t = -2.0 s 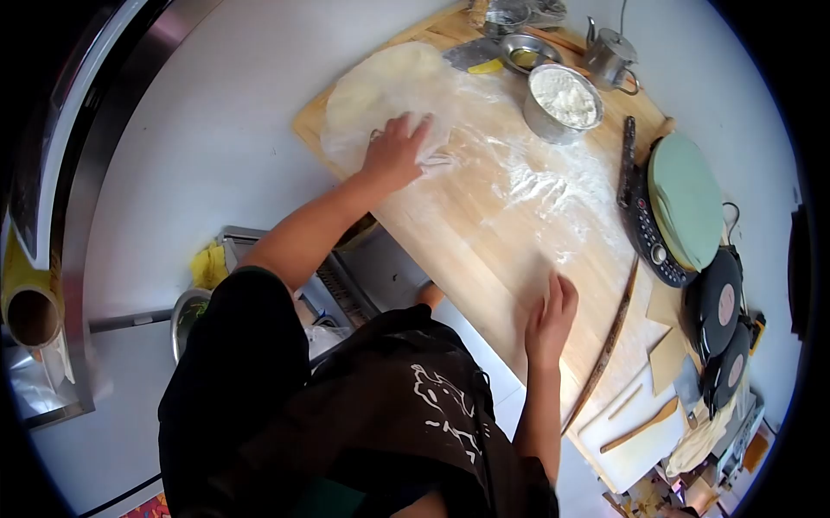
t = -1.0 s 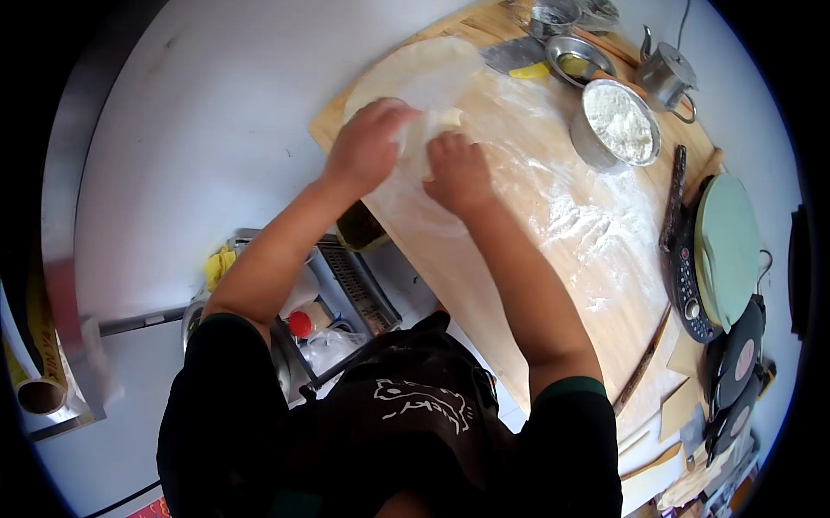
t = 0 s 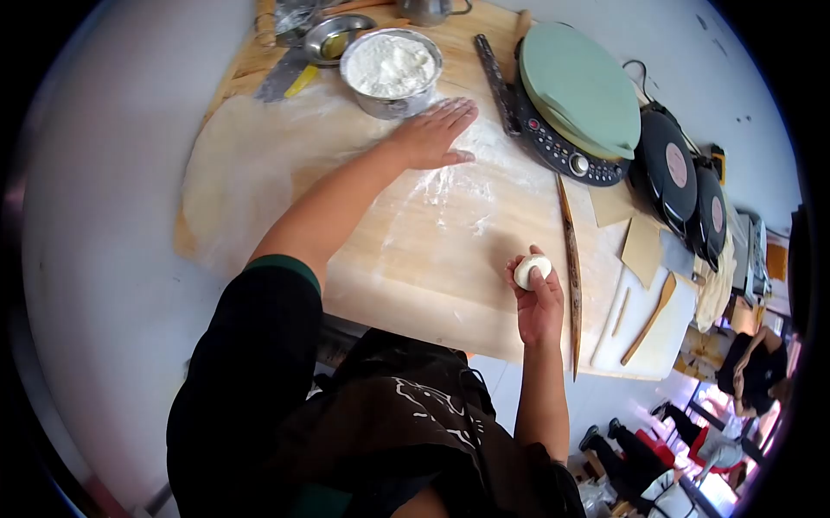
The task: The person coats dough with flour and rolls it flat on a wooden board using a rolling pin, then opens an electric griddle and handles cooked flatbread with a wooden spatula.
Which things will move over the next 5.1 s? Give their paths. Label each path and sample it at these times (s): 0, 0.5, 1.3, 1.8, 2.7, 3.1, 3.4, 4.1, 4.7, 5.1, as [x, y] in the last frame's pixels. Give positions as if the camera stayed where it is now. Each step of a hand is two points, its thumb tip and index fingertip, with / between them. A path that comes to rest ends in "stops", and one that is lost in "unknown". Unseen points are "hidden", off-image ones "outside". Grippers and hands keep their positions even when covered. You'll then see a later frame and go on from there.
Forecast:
piece of white dough: [532, 271] [535, 250] [462, 218] [467, 227] [482, 254] [480, 249] [476, 264] [482, 257] [478, 267] [479, 266]
long wooden rolling pin: [572, 275] [572, 275] [572, 275] [578, 290] [519, 260] [518, 254] [498, 295] [506, 283] [494, 304] [493, 312]
left hand: [468, 163]/[472, 116] [422, 234]/[386, 180] [405, 71]/[416, 61] [476, 240]/[490, 209] [471, 207]/[470, 167] [470, 204]/[469, 162] [446, 243]/[446, 201] [459, 226]/[466, 186] [443, 231]/[454, 195] [442, 250]/[447, 209]
right hand: [537, 270]/[531, 251] [539, 249]/[543, 232] [540, 282]/[548, 260] [571, 334]/[583, 320] [557, 266]/[573, 243] [559, 261]/[579, 232] [534, 308]/[551, 272] [548, 303]/[565, 273] [526, 336]/[543, 299] [522, 342]/[544, 303]

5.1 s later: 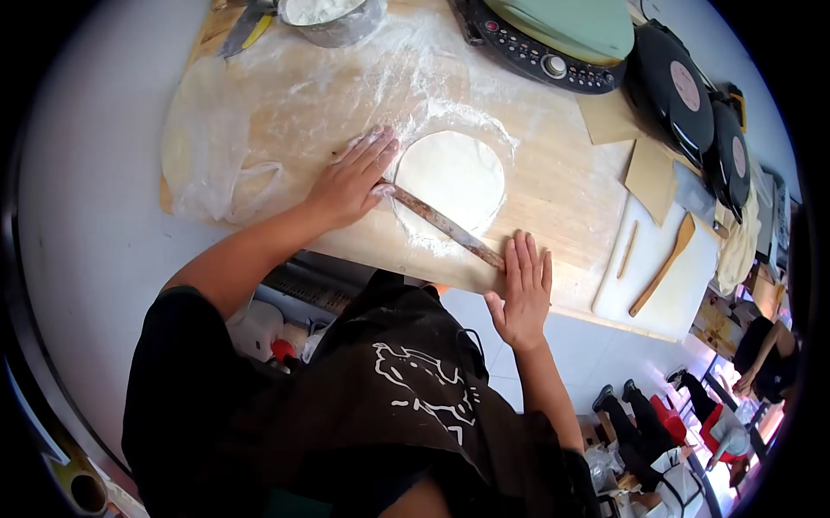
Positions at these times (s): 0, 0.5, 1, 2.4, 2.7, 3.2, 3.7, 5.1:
piece of white dough: [449, 184] [448, 182] [446, 179] [511, 139] [584, 187] [535, 160] [441, 180] [494, 168]
long wooden rolling pin: [441, 223] [447, 204] [446, 186] [538, 210] [592, 252] [536, 221] [441, 263] [513, 174]
left hand: [401, 166]/[402, 121] [399, 149]/[396, 107] [393, 134]/[394, 92] [427, 209]/[429, 158] [514, 262]/[538, 213] [373, 95]/[343, 63] [407, 242]/[433, 204] [455, 153]/[448, 165]
right hand: [497, 269]/[523, 223] [502, 260]/[525, 210] [501, 250]/[525, 198] [563, 297]/[554, 292] [585, 331]/[576, 328] [555, 301]/[558, 294] [502, 342]/[499, 321] [540, 270]/[545, 239]

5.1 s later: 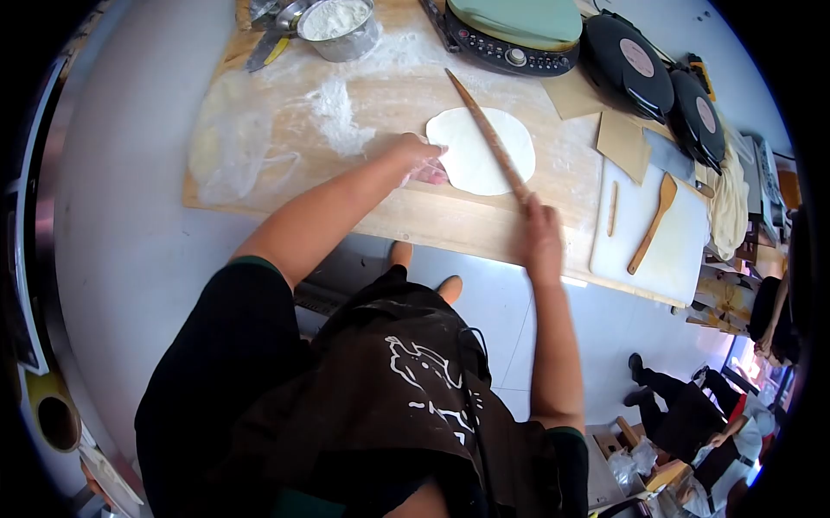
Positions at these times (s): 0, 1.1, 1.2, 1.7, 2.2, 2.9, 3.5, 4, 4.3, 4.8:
piece of white dough: [481, 150] [460, 173] [505, 165] [492, 158] [488, 157] [457, 168] [519, 162] [510, 152] [492, 163] [461, 173]
long wooden rolling pin: [494, 142] [467, 197] [511, 200] [452, 167] [501, 201] [454, 212] [480, 193] [525, 196] [490, 211] [454, 216]
left hand: [446, 134]/[442, 148] [493, 194]/[514, 167] [565, 204]/[589, 177] [444, 147]/[442, 150] [487, 194]/[503, 162] [462, 200]/[482, 169] [481, 160]/[478, 145] [524, 171]/[533, 143] [477, 200]/[498, 172] [469, 211]/[490, 183]
right hand: [533, 228]/[532, 197] [489, 292]/[495, 259] [518, 295]/[526, 266] [471, 253]/[477, 225] [554, 279]/[548, 253] [476, 293]/[483, 261] [474, 276]/[489, 243] [573, 270]/[566, 242] [552, 291]/[543, 264] [477, 302]/[484, 267]

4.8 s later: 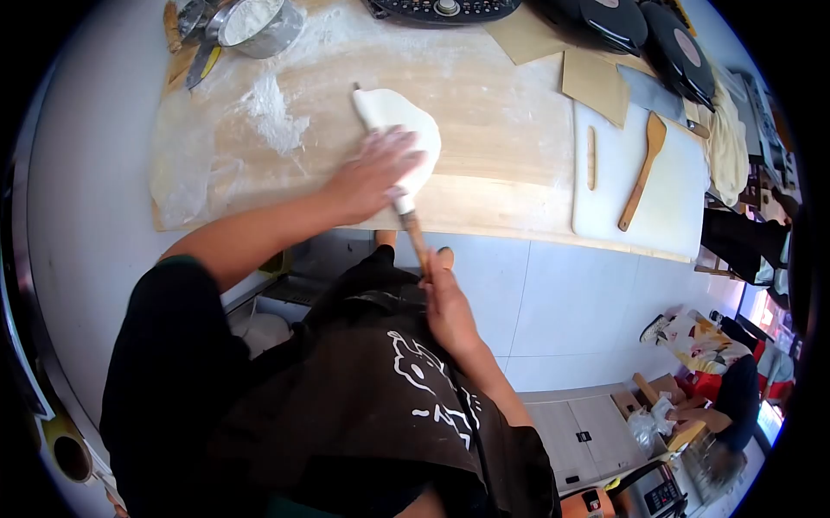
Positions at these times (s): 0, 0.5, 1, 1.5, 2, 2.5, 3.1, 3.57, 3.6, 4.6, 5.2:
piece of white dough: [399, 145] [488, 122] [480, 118] [460, 120] [427, 137] [457, 130] [451, 114] [457, 111] [453, 117] [489, 125] [521, 173]
long wooden rolling pin: [399, 194] [451, 167] [487, 158] [466, 163] [437, 176] [402, 159] [450, 176] [450, 145] [443, 148] [471, 143] [493, 245]
left hand: [416, 185]/[434, 151] [473, 146]/[470, 112] [470, 84]/[467, 71] [464, 121]/[475, 91] [479, 177]/[498, 143] [397, 123]/[394, 114] [418, 164]/[440, 131] [449, 88]/[467, 62] [435, 96]/[455, 68] [421, 108]/[427, 123] [460, 219]/[492, 188]
right hand: [442, 284]/[442, 246] [453, 274]/[462, 239] [565, 234]/[553, 204] [548, 248]/[534, 215] [463, 285]/[467, 243] [413, 250]/[424, 211] [512, 253]/[503, 224] [497, 232]/[497, 195] [483, 234]/[484, 196] [515, 242]/[517, 207] [557, 340]/[551, 313]

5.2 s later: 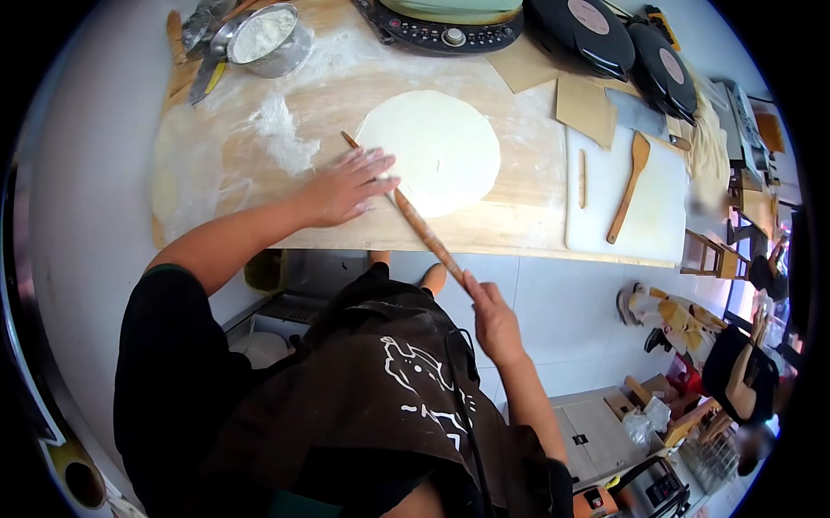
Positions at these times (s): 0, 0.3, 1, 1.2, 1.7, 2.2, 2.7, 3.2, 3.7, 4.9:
piece of white dough: [427, 153] [446, 140] [493, 156] [454, 146] [464, 138] [448, 142] [452, 150] [456, 153] [460, 145] [491, 146]
long wooden rolling pin: [410, 214] [440, 181] [458, 196] [406, 172] [474, 183] [456, 185] [468, 201] [408, 178] [463, 189] [474, 193]
left hand: [382, 196]/[404, 169] [431, 111]/[441, 82] [457, 146]/[452, 122] [370, 120]/[388, 143] [471, 147]/[475, 123] [451, 150]/[457, 117] [523, 205]/[545, 174] [389, 138]/[393, 145] [459, 180]/[469, 148] [514, 185]/[521, 149]
right hand: [487, 300]/[473, 271] [483, 252]/[479, 225] [458, 294]/[469, 257] [419, 265]/[425, 230] [541, 268]/[531, 239] [520, 262]/[507, 228] [493, 299]/[495, 265] [433, 266]/[439, 236] [542, 264]/[526, 237] [463, 290]/[478, 253]

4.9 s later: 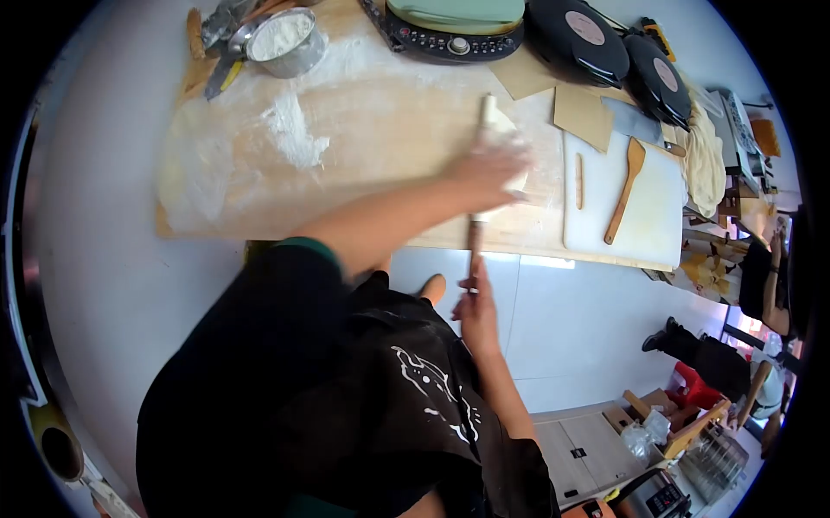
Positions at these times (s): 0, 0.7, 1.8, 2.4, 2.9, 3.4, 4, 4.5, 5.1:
piece of white dough: [497, 155] [465, 150] [505, 148] [459, 151] [401, 132] [420, 146] [425, 137] stops
long wooden rolling pin: [479, 201] [461, 191] [501, 195] [468, 173] [459, 156] [413, 203] [427, 222] stops
wooden spatula: [626, 189] [626, 189] [626, 189] [626, 189] [626, 189] [626, 189] [626, 189] [649, 193] [664, 99]
black electric griddle lid: [580, 38] [580, 38] [580, 38] [580, 38] [580, 38] [580, 38] [580, 38] [591, 36] outside
left hand: [518, 194]/[525, 160] [445, 171]/[457, 141] [545, 194]/[557, 159] [415, 122]/[416, 133] [238, 97]/[266, 85] [284, 162]/[296, 150] [492, 160]/[490, 134] [595, 86]/[598, 74] outside
right hand: [464, 295]/[480, 258] [528, 268]/[515, 241] [503, 291]/[510, 256] [516, 252]/[512, 225] [515, 238]/[496, 225] [439, 250]/[441, 226] [609, 227]/[634, 213] [646, 239]/[652, 223] [667, 150]/[673, 117]

